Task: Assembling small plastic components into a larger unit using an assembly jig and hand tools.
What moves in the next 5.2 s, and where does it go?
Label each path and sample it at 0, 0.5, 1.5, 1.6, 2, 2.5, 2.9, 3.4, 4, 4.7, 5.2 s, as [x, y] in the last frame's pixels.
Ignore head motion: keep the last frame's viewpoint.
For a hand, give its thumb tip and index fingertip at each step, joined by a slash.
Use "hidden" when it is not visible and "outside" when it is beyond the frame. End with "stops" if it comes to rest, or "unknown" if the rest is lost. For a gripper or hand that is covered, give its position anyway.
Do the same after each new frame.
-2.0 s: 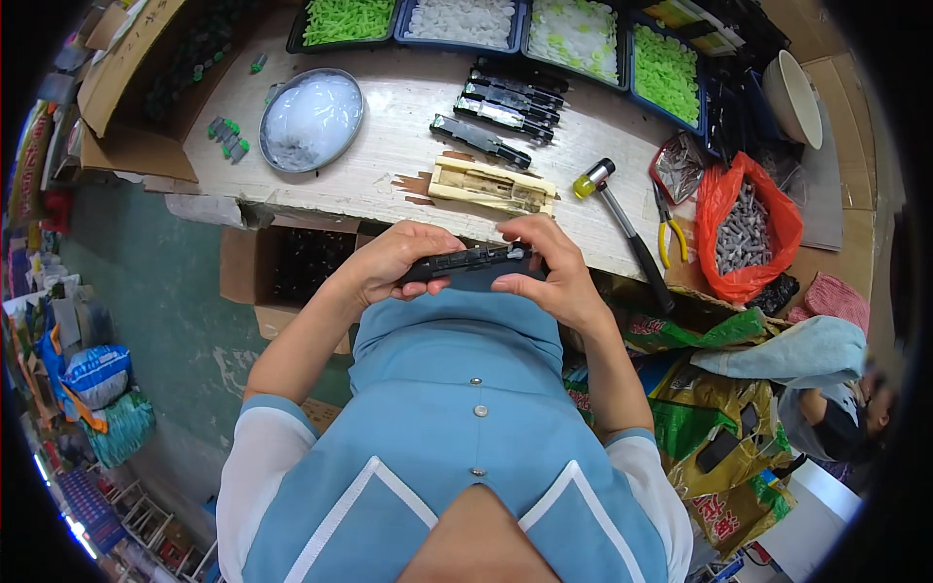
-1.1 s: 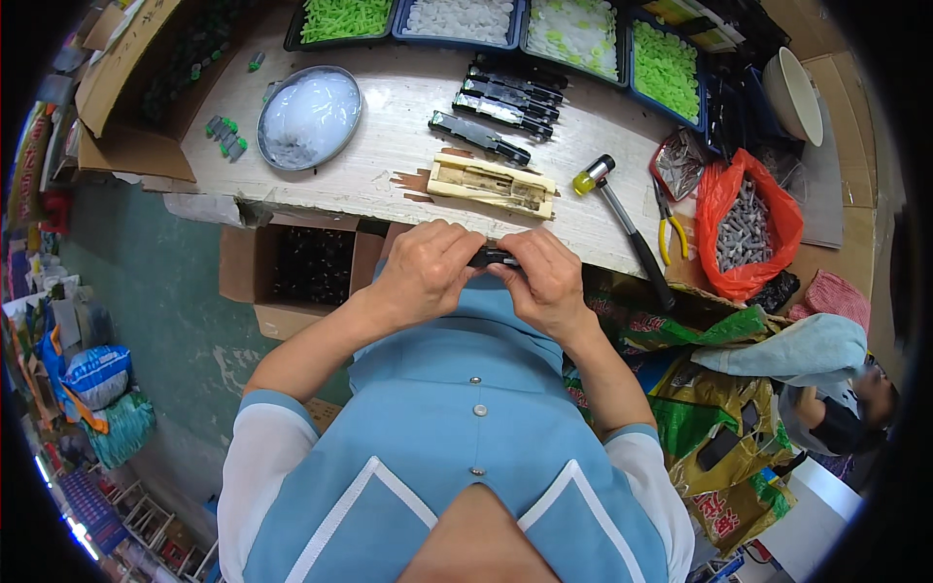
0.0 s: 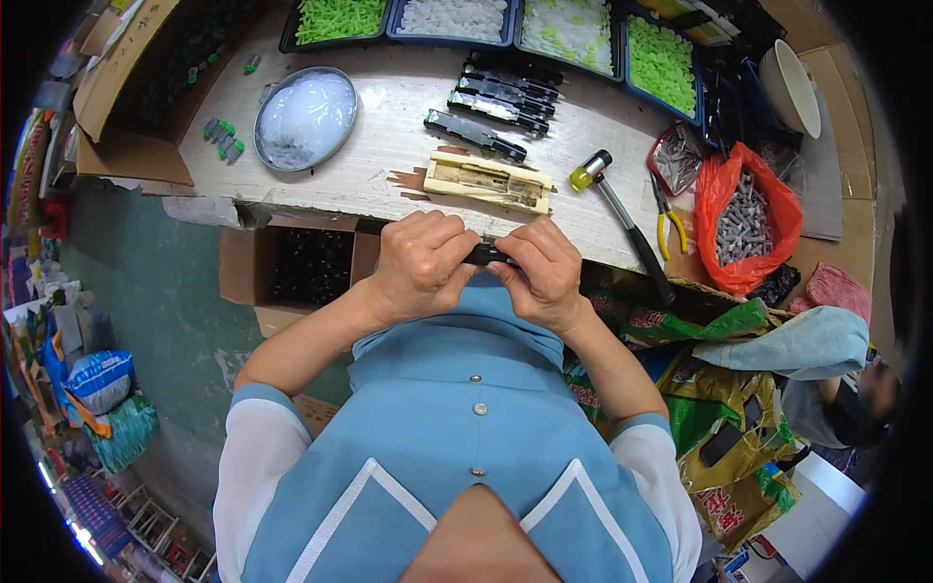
black plastic assembled unit: [483, 254] [488, 244] [490, 241] [490, 238] [496, 228] [496, 243] [508, 205] [518, 74] [513, 75] [514, 71] [505, 72]
left hand: [466, 266]/[473, 241] [470, 256]/[474, 235] [471, 251]/[461, 239] [471, 250]/[464, 234] [445, 255]/[443, 219] [460, 257]/[455, 227] [469, 217]/[472, 188] [486, 79]/[484, 60] [443, 145]/[444, 115] [454, 141]/[457, 116] [463, 142]/[463, 104]
right hand: [495, 265]/[504, 249] [502, 261]/[512, 238] [497, 261]/[504, 217] [499, 257]/[505, 218] [535, 244]/[536, 216] [527, 258]/[531, 234] [545, 227]/[548, 205] [549, 98]/[554, 78] [551, 97]/[551, 82] [551, 86]/[557, 78] [521, 85]/[525, 76]

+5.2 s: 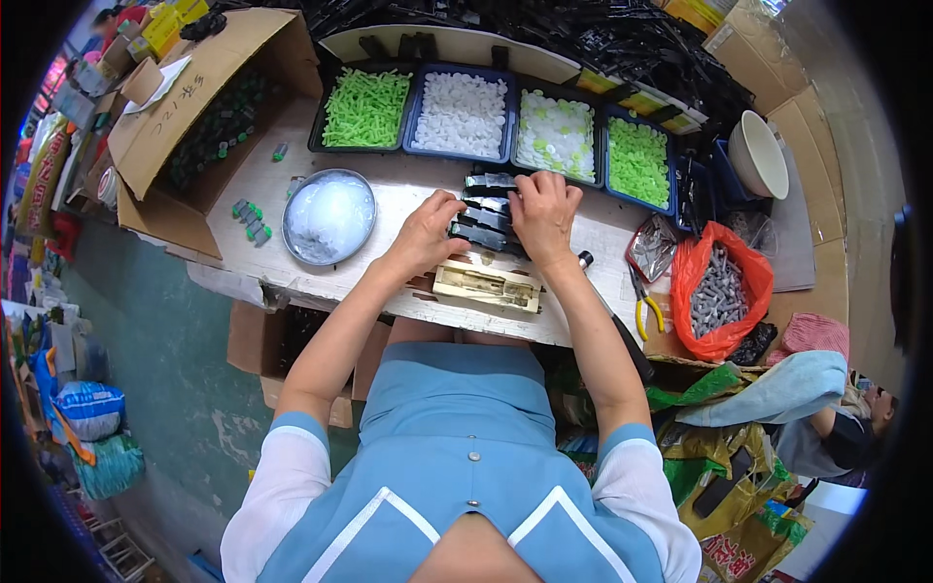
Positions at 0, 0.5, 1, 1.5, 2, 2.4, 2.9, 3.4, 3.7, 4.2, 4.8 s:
black plastic housing shell: hidden hidden hidden hidden [478, 21] [508, 306] [489, 279] [478, 278] [476, 279] [474, 279] [482, 283]
grey block with green tip: hidden hidden hidden hidden hidden [274, 243] [362, 260] [442, 270] [451, 276] stops
left hand: [465, 246]/[465, 212] [468, 242]/[467, 213] [296, 223]/[288, 215] [281, 240]/[271, 240] [271, 254]/[265, 239] [280, 249]/[267, 237] [366, 272]/[362, 251] [444, 284]/[449, 265] [451, 287]/[462, 269] [451, 270]/[449, 269] [464, 124]/[457, 108]
right hand: [515, 193]/[518, 186] [510, 187]/[512, 180] [503, 168]/[502, 163] outside [528, 39]/[517, 38] [545, 294]/[542, 301] [530, 276]/[538, 279] [487, 307]/[479, 278] [485, 318]/[478, 275] [488, 301]/[480, 271] [648, 251]/[655, 243]

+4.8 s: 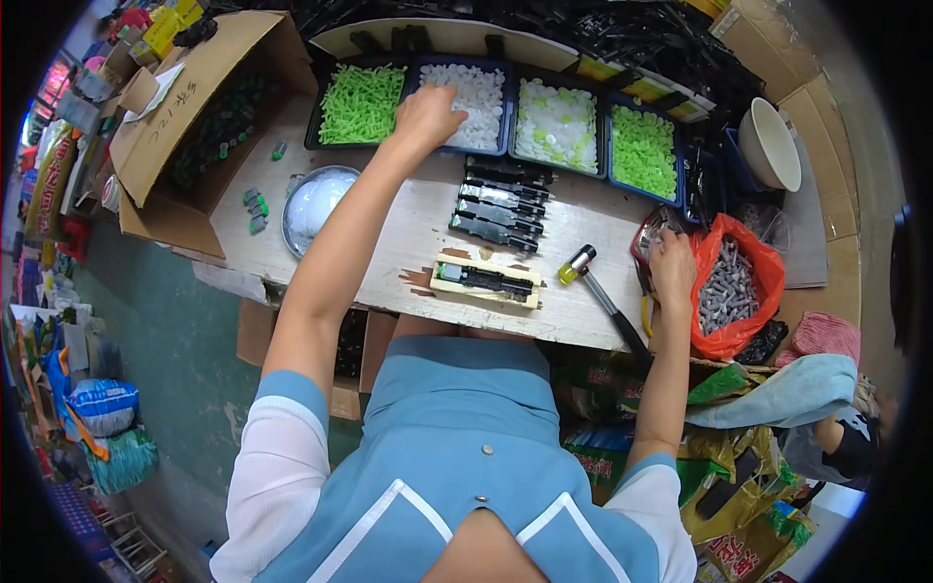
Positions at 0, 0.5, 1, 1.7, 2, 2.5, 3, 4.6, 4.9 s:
small white plastic piece: hidden hidden [444, 114] [465, 269] [467, 283] [460, 278] [472, 274] [464, 278] [464, 278]
left hand: [462, 117]/[455, 100] [479, 118]/[473, 113] [445, 107]/[446, 106] [469, 280]/[476, 266] [468, 295]/[470, 261] [460, 289]/[463, 267] [454, 267]/[459, 255] [529, 131]/[531, 128] [531, 128]/[530, 125]
right hand: [655, 245]/[662, 236] [655, 242]/[655, 237] [657, 242]/[656, 236] [495, 272]/[488, 267] [485, 277]/[477, 276] [479, 284]/[479, 276] [484, 274]/[486, 272] [655, 248]/[654, 243] [660, 251]/[659, 245]

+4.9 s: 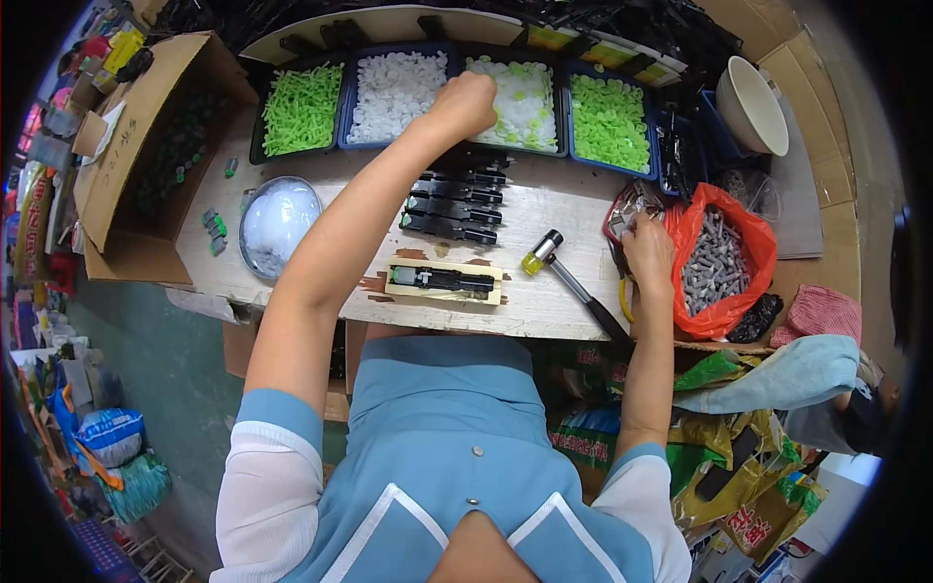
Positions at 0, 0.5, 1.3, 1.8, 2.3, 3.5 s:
small translucent white plastic piece: hidden [482, 92] [445, 295] [427, 282] [443, 274] hidden
small metal spring: hidden hidden [454, 291] [431, 283] hidden hidden
left hand: [483, 110]/[483, 106] [483, 91]/[485, 98] [439, 301]/[452, 286] [419, 283]/[426, 277] [431, 287]/[430, 259] [570, 166]/[570, 158]
right hand: [638, 229]/[637, 222] [636, 223]/[633, 215] [456, 280]/[458, 280] [439, 290]/[438, 281] [455, 279]/[454, 274] [629, 226]/[630, 220]

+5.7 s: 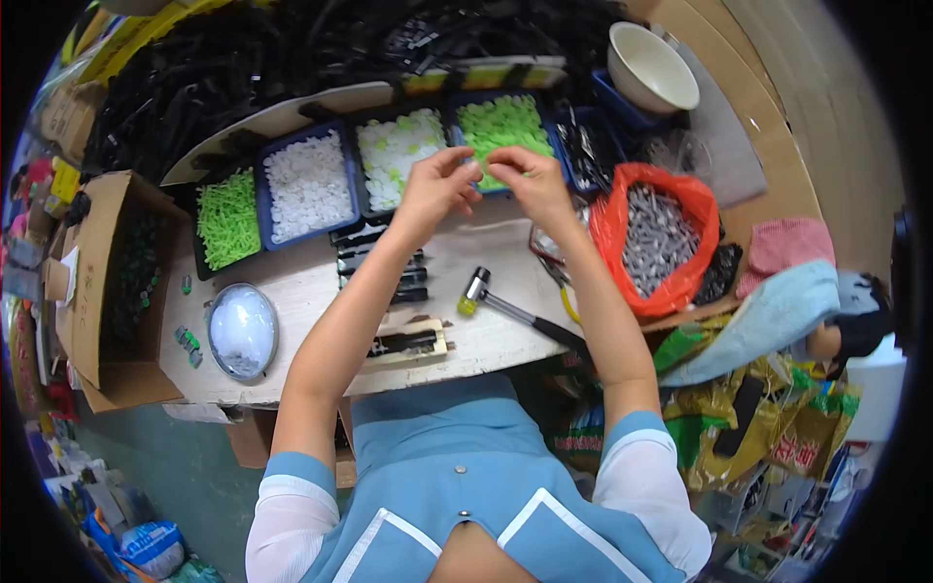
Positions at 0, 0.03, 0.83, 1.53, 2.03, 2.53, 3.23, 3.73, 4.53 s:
small green plastic piece: [481, 165] [477, 177] [425, 325] [393, 353] [395, 365] [382, 354] [388, 340] hidden hidden
small metal spring: hidden hidden hidden [476, 281] [396, 356] [387, 354] hidden hidden hidden
left hand: [479, 172]/[478, 163] [478, 175]/[481, 170] [417, 327]/[426, 313] [383, 358]/[398, 342] [384, 368]/[399, 354] [371, 360]/[384, 349] [380, 348]/[376, 340] [391, 349]/[388, 343] [401, 345]/[400, 337]
right hand: [493, 165]/[490, 154] [487, 180]/[484, 170] [555, 200]/[557, 197] [486, 270]/[480, 266] [398, 351]/[397, 350] [399, 360]/[388, 350] [406, 336]/[404, 333] [411, 342]/[403, 340] [642, 219]/[657, 205]

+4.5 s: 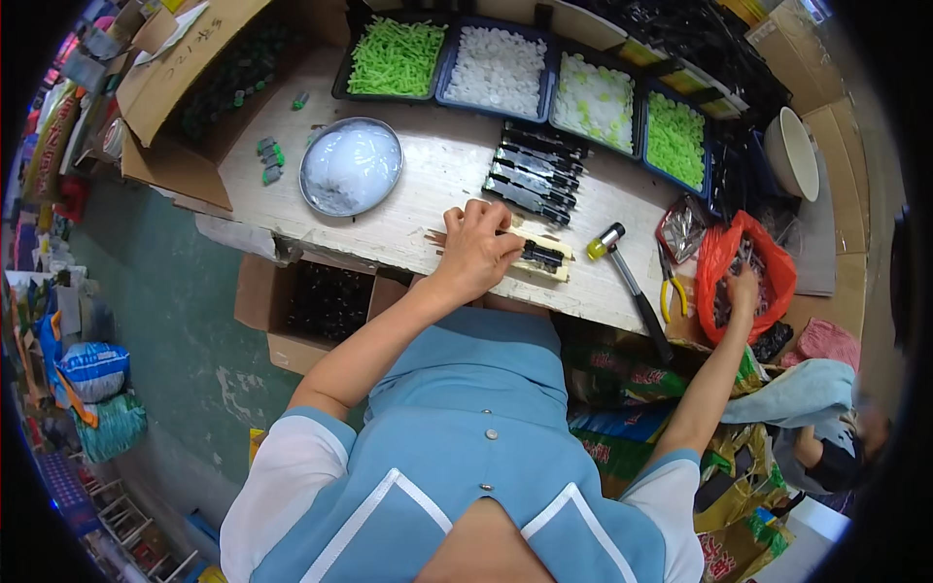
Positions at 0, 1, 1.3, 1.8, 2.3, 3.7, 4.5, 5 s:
thin green plastic pin: hidden [359, 44] [330, 144] [322, 188] [316, 185] [460, 225] [505, 240] [511, 243]
small grey plastic piece: hidden hidden hidden hidden [728, 236] [499, 241] [551, 253] [541, 253]
left hand: [514, 255]/[520, 246] [364, 57]/[359, 50] [325, 151]/[322, 146] [313, 190]/[312, 186] [315, 187]/[312, 184] [458, 225]/[464, 220] [496, 251]/[498, 236] [512, 255]/[514, 236]
right hand: [729, 265]/[744, 262] [747, 260]/[752, 257] [732, 265]/[738, 264] [743, 264]/[751, 259] [727, 244]/[727, 235] [507, 250]/[505, 236] [563, 260]/[563, 247] [557, 259]/[556, 245]

